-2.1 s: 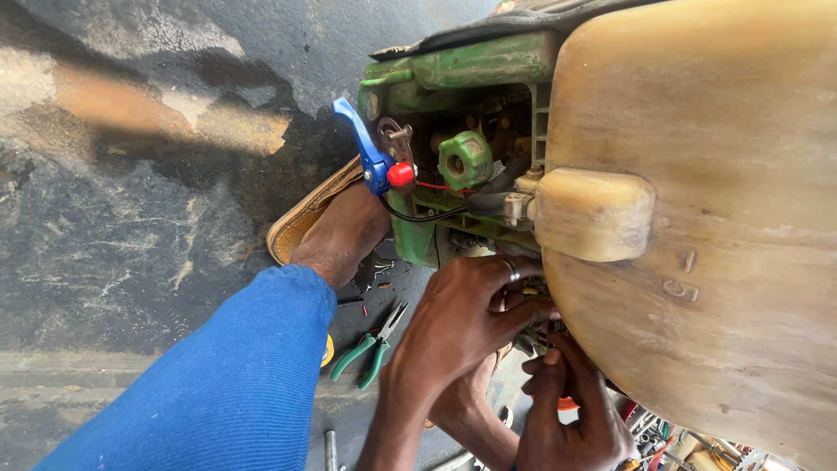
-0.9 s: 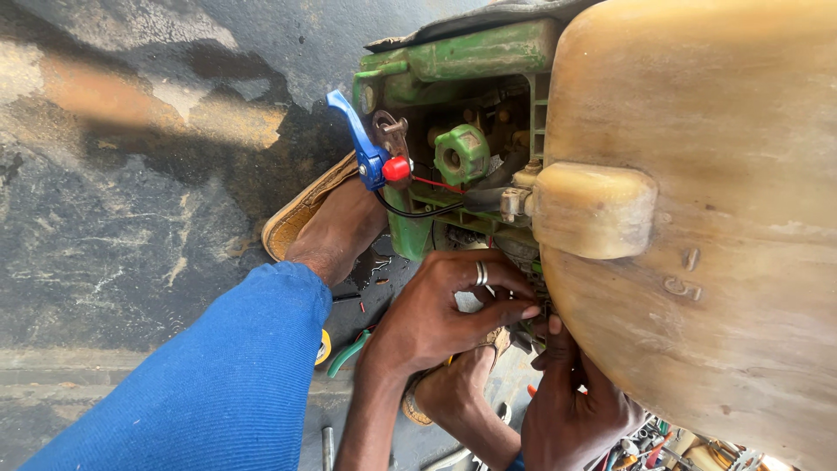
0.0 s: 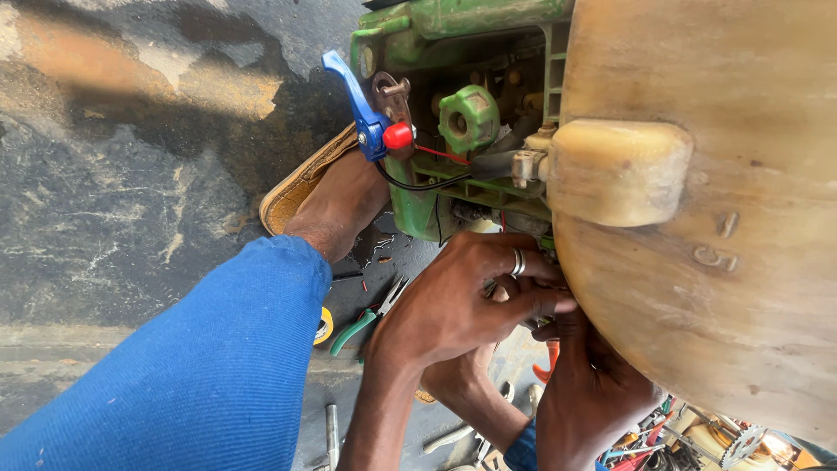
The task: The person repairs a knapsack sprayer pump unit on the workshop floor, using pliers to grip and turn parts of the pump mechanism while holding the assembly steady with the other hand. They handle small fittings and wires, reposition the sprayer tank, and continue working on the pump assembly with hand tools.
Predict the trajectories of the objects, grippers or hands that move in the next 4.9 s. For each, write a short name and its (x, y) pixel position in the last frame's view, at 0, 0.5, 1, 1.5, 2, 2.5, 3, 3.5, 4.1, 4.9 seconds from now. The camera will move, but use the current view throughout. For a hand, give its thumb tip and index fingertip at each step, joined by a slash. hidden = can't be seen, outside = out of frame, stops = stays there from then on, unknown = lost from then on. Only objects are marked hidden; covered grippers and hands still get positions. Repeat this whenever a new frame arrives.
left hand: (556, 306)/(564, 286) (542, 283)/(567, 266) (540, 269)/(557, 251) (523, 253)/(550, 233) (513, 251)/(545, 224) (504, 247)/(512, 235) (508, 254)/(524, 233) (507, 243)/(534, 230) (525, 251)/(502, 246) (492, 255)/(526, 225)
right hand: (578, 302)/(581, 292) (557, 299)/(575, 296) (545, 284)/(554, 304) (535, 272)/(543, 283) (516, 270)/(535, 266) (497, 289)/(532, 266) (517, 278)/(537, 270) (531, 285)/(545, 271) (521, 284)/(537, 264) (530, 280)/(540, 268)

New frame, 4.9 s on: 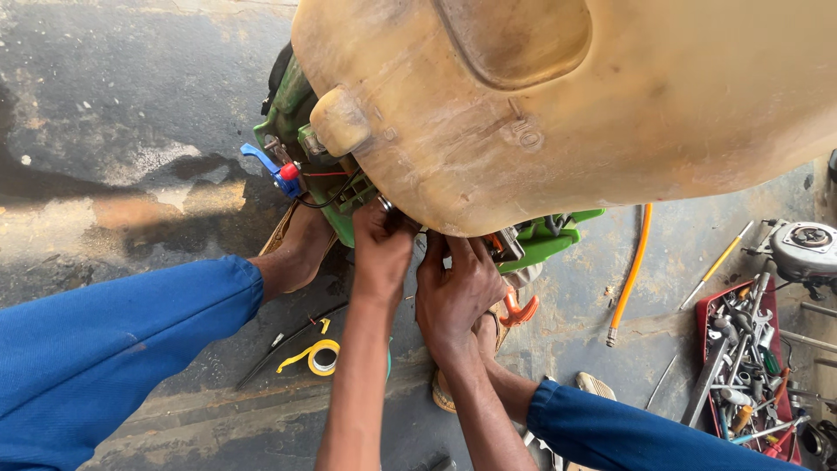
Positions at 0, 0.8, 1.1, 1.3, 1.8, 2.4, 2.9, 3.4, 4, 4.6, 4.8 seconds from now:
left hand: (412, 230)/(420, 196) (414, 216)/(420, 216) (410, 216)/(416, 206) (397, 213)/(395, 211) (412, 214)/(417, 206) (403, 212)/(403, 199) (407, 213)/(410, 216) (400, 220)/(404, 197) (399, 217)/(404, 197) (413, 212)/(413, 188) (408, 213)/(407, 188)

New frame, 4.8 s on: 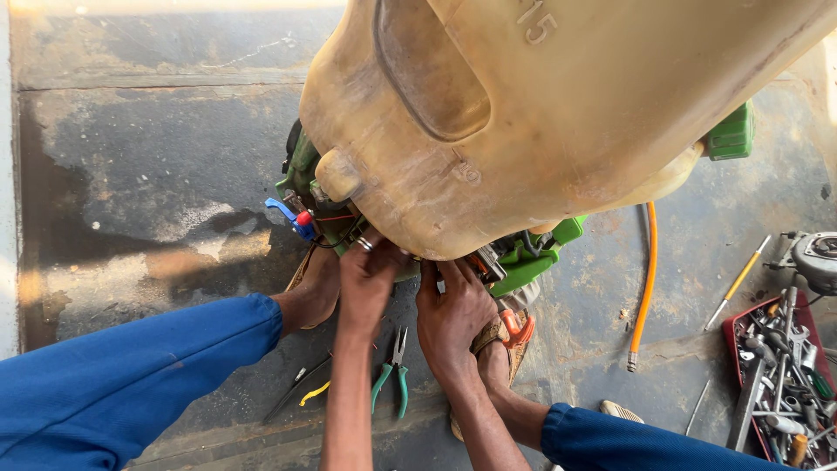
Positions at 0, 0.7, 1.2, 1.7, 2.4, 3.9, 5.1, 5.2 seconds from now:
yellow tape roll: (339, 386) (339, 386) (339, 386) (339, 386) hidden hidden (411, 316) (413, 310)
left hand: (409, 248)/(407, 226) (409, 245)/(415, 253) (411, 245)/(416, 253) (419, 242)/(421, 224) (419, 268)/(419, 242) (417, 264)/(421, 245) (411, 256)/(411, 242) (412, 257)/(413, 244)
right hand: (428, 261)/(433, 252) (429, 272)/(428, 254) (430, 274)/(427, 250) (427, 258)/(436, 253) (432, 261)/(435, 249) (430, 263)/(430, 248) (401, 313)/(401, 324) (405, 307)/(403, 312)

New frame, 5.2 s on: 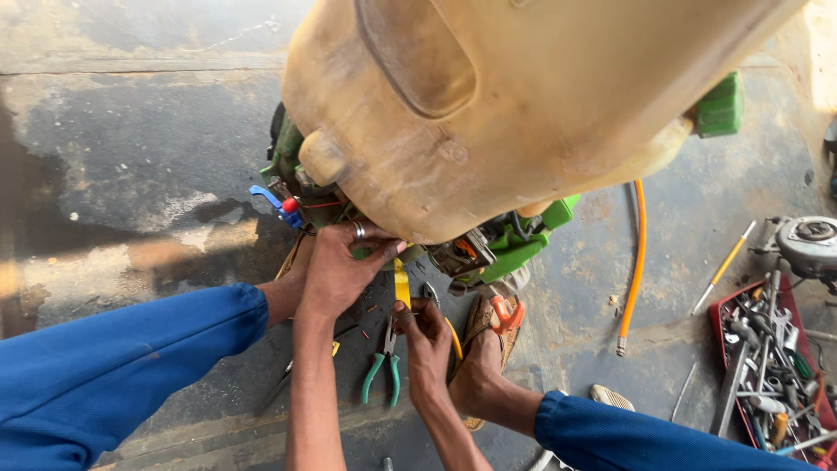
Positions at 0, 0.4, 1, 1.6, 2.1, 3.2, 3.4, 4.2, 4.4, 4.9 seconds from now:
yellow tape roll: (404, 297) (409, 297) (527, 361) (529, 390) (521, 401) (451, 400) (440, 407) (420, 406) (419, 408) (418, 422)
crumpled scrap of yellow tape: hidden hidden hidden hidden hidden (329, 418) (328, 345) stops
left hand: (403, 244)/(403, 232) (402, 253)/(398, 236) (477, 357)/(471, 324) (452, 381)/(461, 361) (440, 399)/(451, 379) (339, 436)/(351, 397) (389, 449)/(378, 391) (378, 413)/(378, 392) (381, 405)/(385, 395) (378, 404)/(387, 399)
right hand: (396, 296)/(395, 301) (410, 308)/(406, 306) (484, 362)/(512, 314) (473, 361)/(482, 336) (467, 359)/(475, 342) (416, 395)/(423, 382) (407, 407)/(415, 388) (402, 417)/(402, 382) (413, 417)/(400, 376) (429, 435)/(411, 381)

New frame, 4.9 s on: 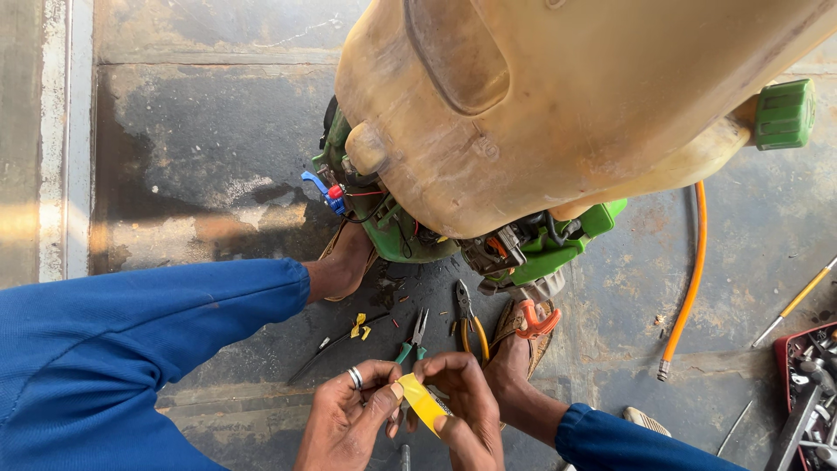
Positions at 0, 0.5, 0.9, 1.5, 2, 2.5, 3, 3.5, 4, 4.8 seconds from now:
yellow tape roll: (430, 407) (424, 386) (461, 346) (455, 281) (452, 273) (454, 276) (458, 282) (455, 287) (465, 295) (459, 269)
left hand: (398, 387)/(407, 385) (398, 367)/(401, 364) (439, 257)/(423, 222) (434, 248)/(440, 241) (434, 247)/(437, 242) (441, 253)/(442, 241) (449, 240)/(443, 227) (449, 251)/(450, 239) (449, 252)/(449, 238) (435, 271)/(448, 249)
right hand: (442, 423)/(431, 370) (433, 396)/(419, 372) (470, 325)/(458, 320) (470, 271)/(460, 256) (464, 270)/(464, 247) (468, 273)/(471, 253) (469, 280)/(469, 259) (465, 284)/(465, 264) (478, 294)/(476, 284) (449, 282)/(471, 257)

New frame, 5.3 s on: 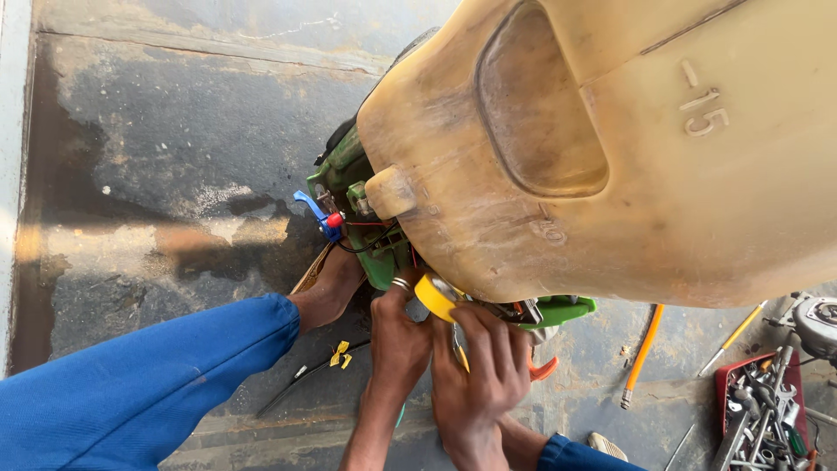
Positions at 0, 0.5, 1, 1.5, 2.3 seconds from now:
yellow tape roll: (438, 297) (433, 283) (441, 282) (451, 312) (480, 361)
left hand: (448, 300)/(438, 283) (446, 306)/(440, 290) (457, 300)/(454, 289) stops
right hand: (441, 317)/(459, 307) (435, 319)/(433, 290) (448, 342)/(468, 308) (440, 323)/(459, 299) (468, 372)/(493, 356)

